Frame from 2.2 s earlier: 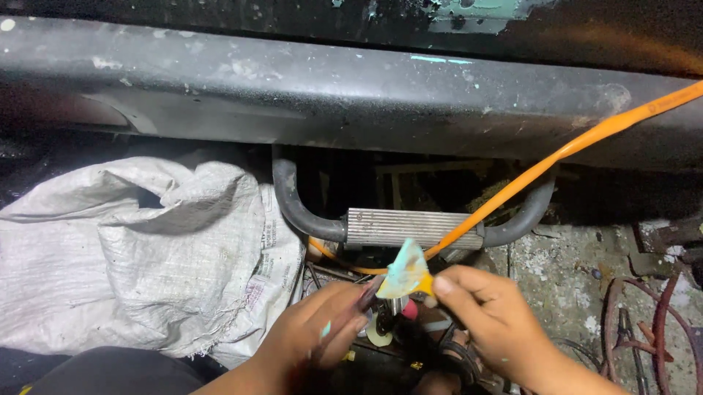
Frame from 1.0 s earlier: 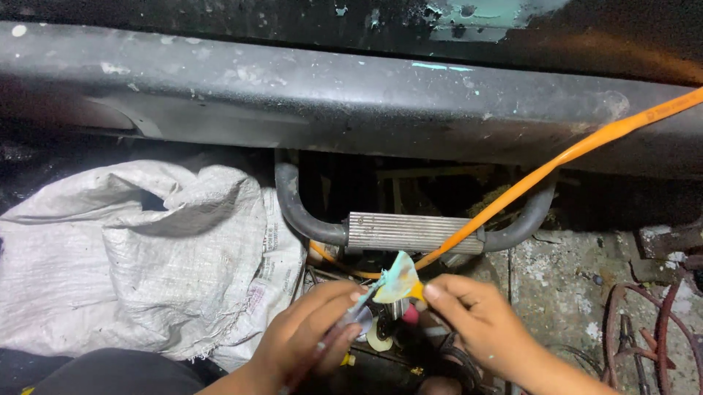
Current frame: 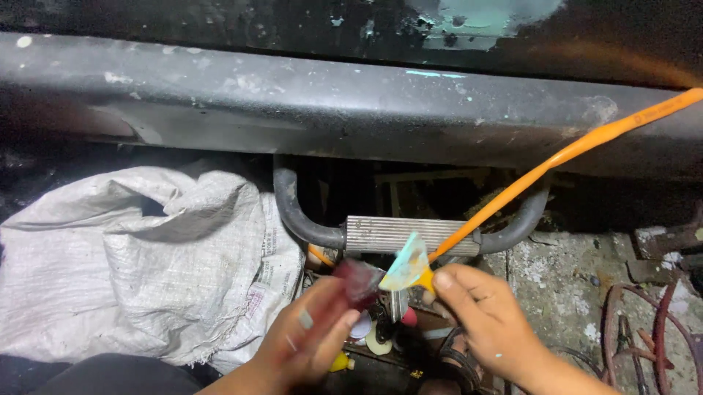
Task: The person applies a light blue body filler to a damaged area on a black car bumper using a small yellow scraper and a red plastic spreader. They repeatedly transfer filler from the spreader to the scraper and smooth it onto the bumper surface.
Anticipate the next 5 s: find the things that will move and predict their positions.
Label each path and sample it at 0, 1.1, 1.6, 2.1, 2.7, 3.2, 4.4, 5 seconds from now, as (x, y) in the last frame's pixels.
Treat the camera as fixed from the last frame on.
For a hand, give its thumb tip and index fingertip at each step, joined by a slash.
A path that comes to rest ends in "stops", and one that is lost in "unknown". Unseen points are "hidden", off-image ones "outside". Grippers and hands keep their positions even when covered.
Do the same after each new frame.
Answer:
red plastic spreader: (333, 307) (342, 296) (322, 320) (333, 287) (336, 292) (331, 326) (337, 221) (330, 141)
small yellow scraper: (422, 275) (418, 273) (416, 287) (427, 286) (430, 262) (408, 292) (476, 139) (450, 14)
left hand: (351, 318)/(344, 287) (349, 308)/(349, 284) (354, 320)/(361, 289) (349, 305)/(347, 288) (343, 305)/(345, 284) (356, 320)/(358, 288) (338, 231)/(334, 215) (328, 133)/(344, 135)
right hand: (441, 276)/(427, 303) (440, 284)/(432, 260) (435, 286)/(423, 312) (446, 292)/(436, 298) (453, 276)/(443, 255) (423, 290)/(415, 320) (484, 175)/(485, 133) (486, 73)/(454, 10)

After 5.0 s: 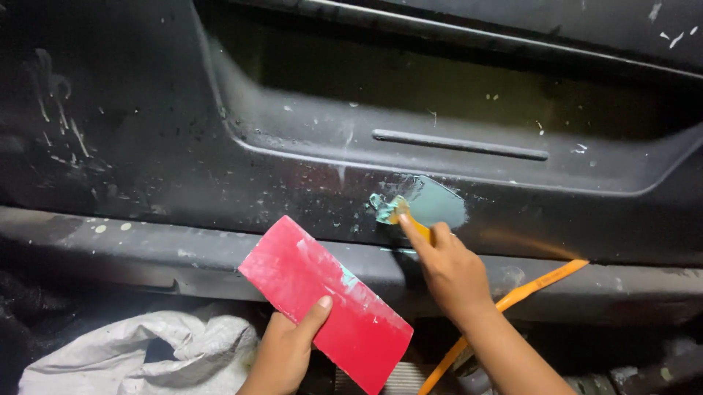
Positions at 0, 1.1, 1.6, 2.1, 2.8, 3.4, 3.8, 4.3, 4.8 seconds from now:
red plastic spreader: (326, 303) (315, 302) (310, 297) (299, 291) (420, 213) (347, 179) (360, 217) (350, 222) (338, 257)
small yellow scraper: (404, 217) (398, 215) (430, 223) (400, 210) (504, 298) (518, 303) (509, 304) (517, 309) (520, 313)
left hand: (326, 298)/(336, 297) (319, 302)/(332, 306) (317, 300)/(328, 302) (309, 301)/(317, 305) (397, 229)/(394, 230) (336, 191)/(332, 184) (363, 233)/(403, 211) (360, 237)/(388, 215) (342, 263)/(359, 254)
right hand: (433, 251)/(406, 217) (407, 240)/(401, 209) (455, 255)/(425, 222) (429, 241)/(397, 209) (498, 329)/(501, 295) (517, 333)/(522, 300) (508, 336)/(512, 301) (517, 338)/(520, 306) (520, 344)/(523, 308)

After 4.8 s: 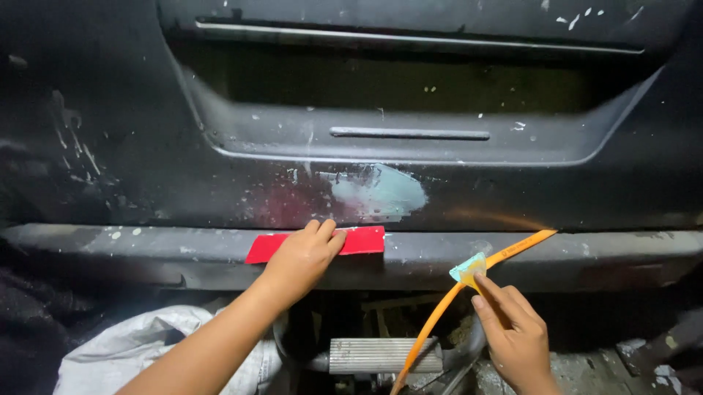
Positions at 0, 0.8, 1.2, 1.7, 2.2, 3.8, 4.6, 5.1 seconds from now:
red plastic spreader: (316, 244) (375, 203) (357, 224) (351, 249) (356, 179) (338, 343) (294, 377) (309, 384)
small yellow scraper: (476, 276) (487, 275) (489, 278) (501, 277) (490, 276) (445, 338) (398, 361) (396, 370)
left hand: (320, 248)/(334, 239) (391, 218)/(418, 193) (372, 237)/(394, 215) (364, 256)/(383, 236) (343, 179)/(361, 173) (262, 362)/(290, 332) (313, 384)/(310, 368) unknown
right hand: (477, 303)/(478, 272) (488, 302)/(489, 272) (489, 304)/(492, 273) (500, 305)/(504, 275) (490, 302)/(492, 273) (411, 372)/(440, 372) (411, 364)/(406, 372) (401, 371)/(401, 377)

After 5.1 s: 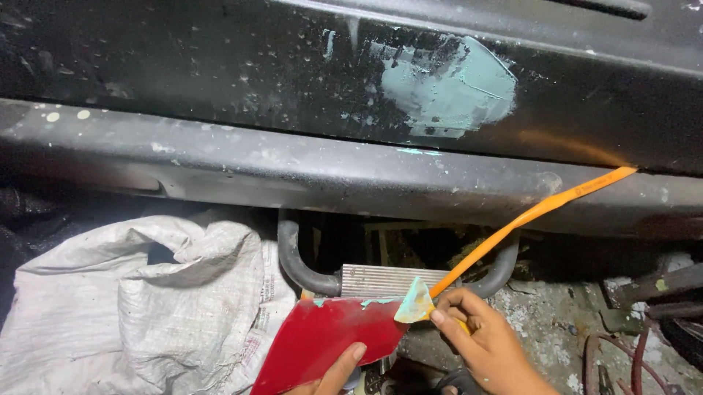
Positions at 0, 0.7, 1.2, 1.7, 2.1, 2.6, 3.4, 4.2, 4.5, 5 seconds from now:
red plastic spreader: (331, 321) (351, 329) (351, 326) (352, 324) (351, 334) (329, 312) (336, 342) (349, 356) (350, 358) (358, 361)
small yellow scraper: (428, 311) (431, 309) (418, 319) (407, 321) (413, 311) (442, 300) (400, 319) stops
right hand: (436, 314)/(433, 318) (438, 317)/(435, 319) (446, 338)/(426, 312) (432, 348)/(417, 309) (445, 331)/(419, 305) (456, 312)/(445, 298) (409, 323)/(398, 317) (410, 326)/(398, 321) (408, 325)/(397, 324) (407, 319)/(395, 325)

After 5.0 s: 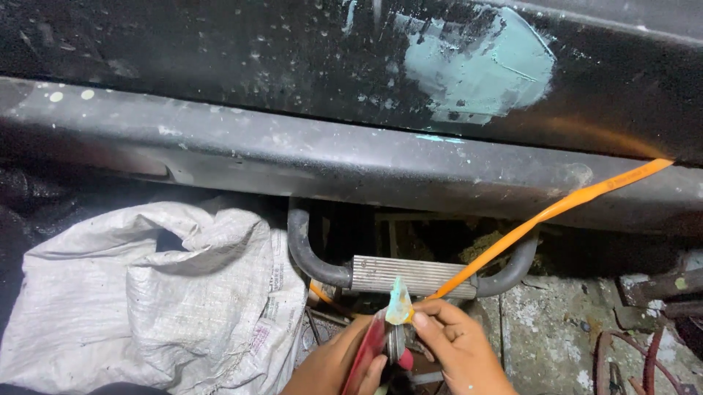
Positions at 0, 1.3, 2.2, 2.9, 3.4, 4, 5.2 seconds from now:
red plastic spreader: (366, 353) (357, 318) (347, 308) (346, 304) (362, 319) (363, 317) (375, 359)
small yellow scraper: (409, 313) (460, 289) (419, 308) (449, 307) (424, 340) (431, 344) (422, 329)
left hand: (386, 356)/(387, 311) (370, 343)/(369, 311) (360, 326)/(360, 304) (357, 319)/(357, 308) (374, 348)/(379, 328) (374, 347)/(382, 322) (384, 362)/(378, 344)
right hand: (417, 312)/(404, 318) (467, 307)/(462, 286) (443, 348)/(423, 301) (460, 305)/(453, 318) (427, 325)/(431, 345) (437, 330)/(434, 347) (434, 324)/(432, 343)

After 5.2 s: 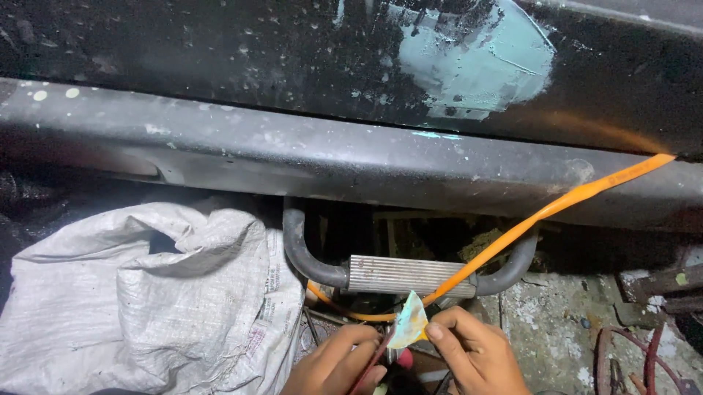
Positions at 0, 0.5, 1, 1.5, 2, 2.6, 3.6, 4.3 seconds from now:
red plastic spreader: (371, 362) (367, 337) (345, 312) (359, 332) (358, 334) (347, 329) (337, 301) (348, 341)
small yellow scraper: (420, 330) (480, 317) (461, 320) (451, 320) (444, 331) (407, 363) (438, 378) (430, 363)
left hand: (380, 365)/(375, 347) (365, 355)/(369, 347) (351, 357)/(356, 347) (357, 373)/(355, 378) (354, 363)/(350, 383) (336, 333)/(338, 367) (355, 344)/(354, 325) (372, 391)/(386, 364)
right hand: (432, 325)/(430, 343) (491, 311)/(474, 318) (470, 320)/(468, 325) (454, 321)/(457, 319) (442, 334)/(458, 329) (401, 362)/(419, 357) (454, 382)/(445, 379) (439, 383)/(433, 368)

